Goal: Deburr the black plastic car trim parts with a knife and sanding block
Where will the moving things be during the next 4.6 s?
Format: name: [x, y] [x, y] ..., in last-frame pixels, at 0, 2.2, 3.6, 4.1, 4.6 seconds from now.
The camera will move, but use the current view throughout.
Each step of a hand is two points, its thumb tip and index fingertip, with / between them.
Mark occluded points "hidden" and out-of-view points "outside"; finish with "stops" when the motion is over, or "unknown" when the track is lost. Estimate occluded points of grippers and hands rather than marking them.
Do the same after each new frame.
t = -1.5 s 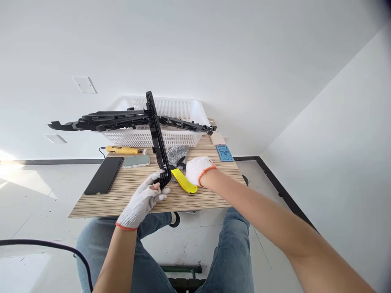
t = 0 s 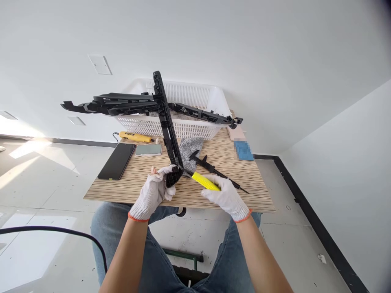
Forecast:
long black plastic trim part with curved end: [167, 127] [174, 137] stops
right hand: [200, 190]/[196, 179] [175, 166]/[175, 172] stops

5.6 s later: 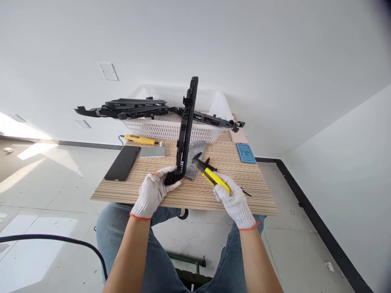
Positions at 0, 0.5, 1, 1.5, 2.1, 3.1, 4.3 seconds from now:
yellow and black utility knife: [214, 177] [200, 184] [195, 183] [203, 172] [199, 181] [208, 175] [199, 182]
right hand: [212, 184]/[208, 175] [199, 187]/[197, 184] [196, 183]/[196, 183] [200, 178]/[200, 181] [201, 181]/[202, 182] [206, 181]/[205, 183] [199, 185]/[196, 183]

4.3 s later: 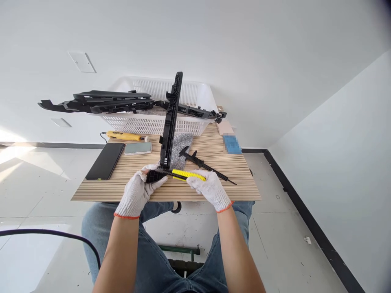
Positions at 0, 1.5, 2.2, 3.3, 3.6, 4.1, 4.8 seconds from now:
long black plastic trim part with curved end: [170, 127] [169, 130] [167, 133] [164, 149] [163, 149] [161, 153] [163, 156]
yellow and black utility knife: [185, 175] [181, 178] [194, 166] stops
left hand: [152, 168]/[153, 168] [155, 173]/[151, 172] [167, 180]/[164, 165] [169, 183]/[169, 174] [167, 179]/[168, 175] [163, 173]/[156, 181] [166, 178]/[150, 185]
right hand: [184, 178]/[183, 177] [183, 179]/[181, 179] [196, 167]/[198, 178] [200, 165]/[200, 181] stops

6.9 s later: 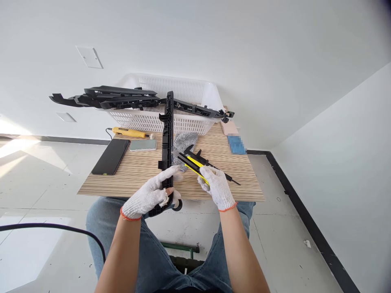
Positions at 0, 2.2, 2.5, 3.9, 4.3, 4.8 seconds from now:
long black plastic trim part with curved end: [167, 151] [167, 151] [167, 150] [160, 150] stops
yellow and black utility knife: [195, 167] [187, 173] [187, 173] [185, 171] [183, 171] [188, 169]
left hand: [173, 193]/[179, 167] [177, 191]/[181, 172] [179, 189]/[170, 193] [182, 197]/[165, 187] [179, 193]/[172, 167] unknown
right hand: [198, 167]/[199, 174] [193, 161]/[193, 179] [194, 163]/[193, 181] [186, 170]/[192, 173] [177, 177]/[187, 170] [188, 176]/[192, 171]

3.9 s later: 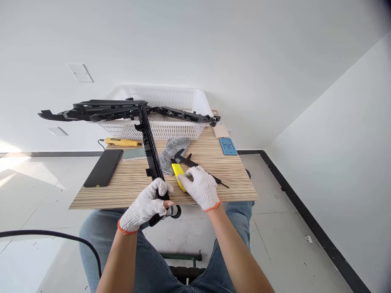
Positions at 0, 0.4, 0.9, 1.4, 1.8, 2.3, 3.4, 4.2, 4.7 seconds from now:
long black plastic trim part with curved end: [152, 158] [151, 158] [151, 157] [151, 155] [155, 147] [158, 151] [162, 154] stops
yellow and black utility knife: [180, 177] [178, 176] [182, 174] [192, 168] [202, 162] [188, 171] [186, 169] [182, 175] [184, 172]
left hand: [175, 203]/[159, 195] [173, 199]/[165, 174] unknown
right hand: [180, 175]/[186, 178] [171, 184]/[181, 176] [182, 181]/[186, 176] [200, 170]/[195, 163] [198, 176]/[198, 166] [187, 175]/[185, 172] [190, 170]/[190, 176] stops

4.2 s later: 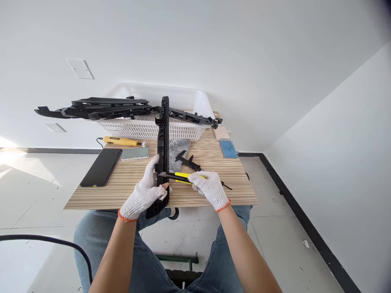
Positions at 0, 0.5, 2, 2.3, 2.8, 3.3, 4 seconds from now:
right hand: [189, 174]/[189, 178] [188, 174]/[187, 178] [188, 173]/[188, 178] [188, 173]/[188, 178] [187, 175]/[187, 178] [184, 182]/[185, 182] [183, 185]/[183, 186]

